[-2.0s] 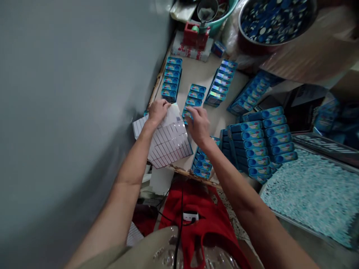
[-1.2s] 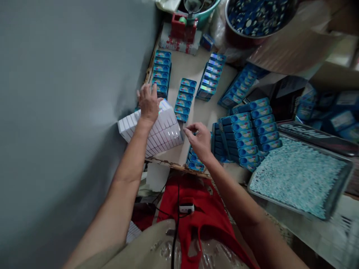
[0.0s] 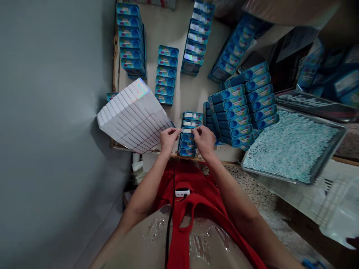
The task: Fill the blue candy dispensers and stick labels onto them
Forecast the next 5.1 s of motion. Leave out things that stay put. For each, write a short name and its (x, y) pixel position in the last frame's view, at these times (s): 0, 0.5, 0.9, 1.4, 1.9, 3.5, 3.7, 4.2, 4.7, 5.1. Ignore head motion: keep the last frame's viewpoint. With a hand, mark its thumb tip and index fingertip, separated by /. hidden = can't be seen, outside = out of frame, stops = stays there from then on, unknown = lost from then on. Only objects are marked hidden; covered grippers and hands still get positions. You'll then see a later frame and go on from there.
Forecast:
white lined label backing sheet: (135, 118) (135, 118) (135, 125) (142, 167) (165, 198) (139, 234) (154, 229) stops
shiny holographic label sheet: hidden hidden hidden hidden hidden (143, 201) (145, 198) (137, 237) (133, 218) (170, 239)
left hand: (181, 128)/(180, 132) (151, 121)/(147, 119) (116, 136)/(106, 137) (126, 187)/(124, 183) (164, 211)/(162, 205) (152, 213)/(152, 213) (158, 194)/(154, 192) (134, 238)/(137, 234) unknown
right hand: (193, 128)/(193, 132) (198, 134)/(204, 131) (160, 121)/(163, 113) (167, 175)/(171, 175) (180, 187)/(178, 188) (189, 189)/(188, 186) (192, 186)/(190, 184) (166, 206)/(167, 194) (145, 216)/(149, 202) (173, 236)/(186, 217)

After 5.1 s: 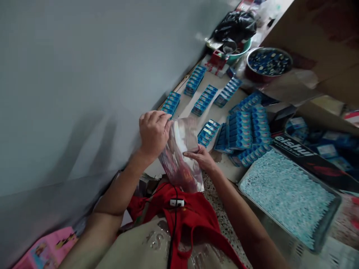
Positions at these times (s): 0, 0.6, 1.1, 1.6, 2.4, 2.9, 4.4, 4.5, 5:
shiny holographic label sheet: (181, 153) (231, 140) (256, 151) (247, 145) (237, 130) (242, 132) (260, 130) stops
left hand: (173, 121)/(171, 118) (240, 121)/(235, 123) (266, 135)/(261, 130) (258, 126)/(250, 129) (239, 116)/(233, 119) (243, 113)/(233, 117) (249, 96)/(245, 98) (248, 96)/(245, 98) (242, 94)/(236, 96)
right hand: (182, 155)/(192, 158) (248, 129)/(245, 124) (281, 140)/(267, 138) (264, 130)/(258, 131) (258, 119)/(252, 122) (253, 117)/(247, 119) (245, 103)/(241, 99) (245, 105)/(241, 101) (261, 115)/(256, 119)

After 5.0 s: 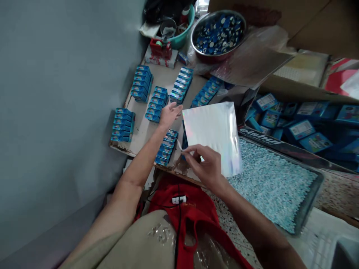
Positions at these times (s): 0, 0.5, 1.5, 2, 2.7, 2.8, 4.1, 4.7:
small holographic label strip: (179, 145) (162, 148) stops
small holographic label strip: hidden hidden hidden hidden hidden hidden (196, 120) (165, 158)
left hand: (181, 105)/(178, 107) (155, 141)/(158, 144) (162, 146)/(160, 146) (157, 158)/(160, 156) (160, 152)/(158, 153) (161, 152)/(158, 153) (190, 104)/(190, 107) (162, 155)/(164, 154)
right hand: (184, 149)/(183, 151) (160, 145)/(164, 149) (168, 149)/(173, 152) (164, 149)/(170, 156) (165, 155)/(170, 154) (165, 154)/(171, 153) (198, 128)/(196, 125) (166, 161)/(171, 164)

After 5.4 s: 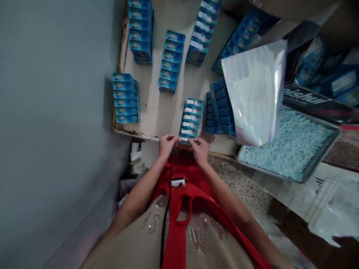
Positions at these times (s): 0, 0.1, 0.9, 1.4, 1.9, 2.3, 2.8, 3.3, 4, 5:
shiny holographic label sheet: (256, 93) (256, 93) (256, 93) (256, 93) (256, 93) (256, 93) (256, 93) (256, 93) (256, 93) (244, 101)
row of blue candy dispenser boxes: (171, 61) (171, 61) (170, 63) (166, 71) (153, 102) (161, 121) stops
small holographic label strip: hidden hidden hidden hidden hidden (183, 120) (156, 114) (154, 105) (158, 104) (158, 101)
left hand: (181, 137)/(177, 138) (181, 137)/(178, 139) (189, 52)/(165, 33) (180, 80)/(192, 63) (155, 120)/(164, 122) (160, 139)/(174, 146) (147, 113)/(152, 115) (147, 104)/(149, 107) (152, 104)/(150, 108) (239, 53)/(239, 54)
right hand: (189, 139)/(189, 142) (188, 138)/(192, 142) (193, 136)/(196, 142) (216, 144)/(214, 148) (215, 140)/(212, 141) (192, 121)/(196, 119) (156, 114)/(164, 111) (158, 101)/(163, 95) (161, 100)/(170, 96) (248, 51)/(241, 45)

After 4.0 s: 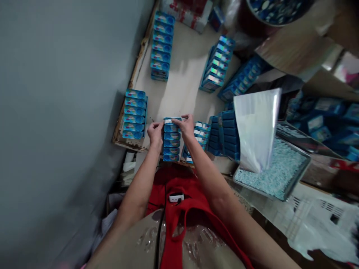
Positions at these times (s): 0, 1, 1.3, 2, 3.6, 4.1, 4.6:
shiny holographic label sheet: (256, 130) (249, 130) (243, 139) (254, 136) stops
small holographic label strip: hidden hidden hidden (232, 143) (170, 130) (170, 127) (170, 127)
left hand: (163, 121)/(160, 125) (249, 91)/(250, 93) (243, 98)/(243, 100) (224, 131)/(222, 132) (161, 130)/(157, 132) (165, 145)/(163, 147) (163, 139)/(161, 142)
right hand: (173, 118)/(181, 116) (259, 92)/(252, 86) (254, 113)/(248, 103) (244, 143)/(238, 145) (176, 126)/(180, 128) (170, 137)/(180, 135) (173, 137)/(182, 134)

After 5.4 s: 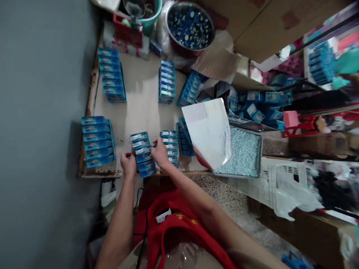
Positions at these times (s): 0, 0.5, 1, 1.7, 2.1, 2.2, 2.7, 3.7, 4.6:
small holographic label strip: hidden hidden hidden (221, 143) (186, 163) (176, 172) (143, 163) (145, 161) (145, 161)
small holographic label strip: hidden hidden hidden hidden hidden hidden hidden (149, 178) (146, 170)
left hand: (133, 151)/(129, 154) (205, 107)/(202, 101) (203, 99)/(203, 101) (208, 116)/(200, 122) (184, 162)/(178, 163) (172, 171)/(169, 173) (136, 164)/(137, 167) (139, 179)/(145, 177) (141, 170)/(138, 172)
right hand: (151, 149)/(152, 144) (211, 120)/(209, 114) (210, 104)/(205, 96) (228, 139)/(224, 141) (192, 162)/(192, 163) (180, 170)/(182, 171) (147, 160)/(149, 161) (148, 163)/(156, 160) (149, 167)/(154, 163)

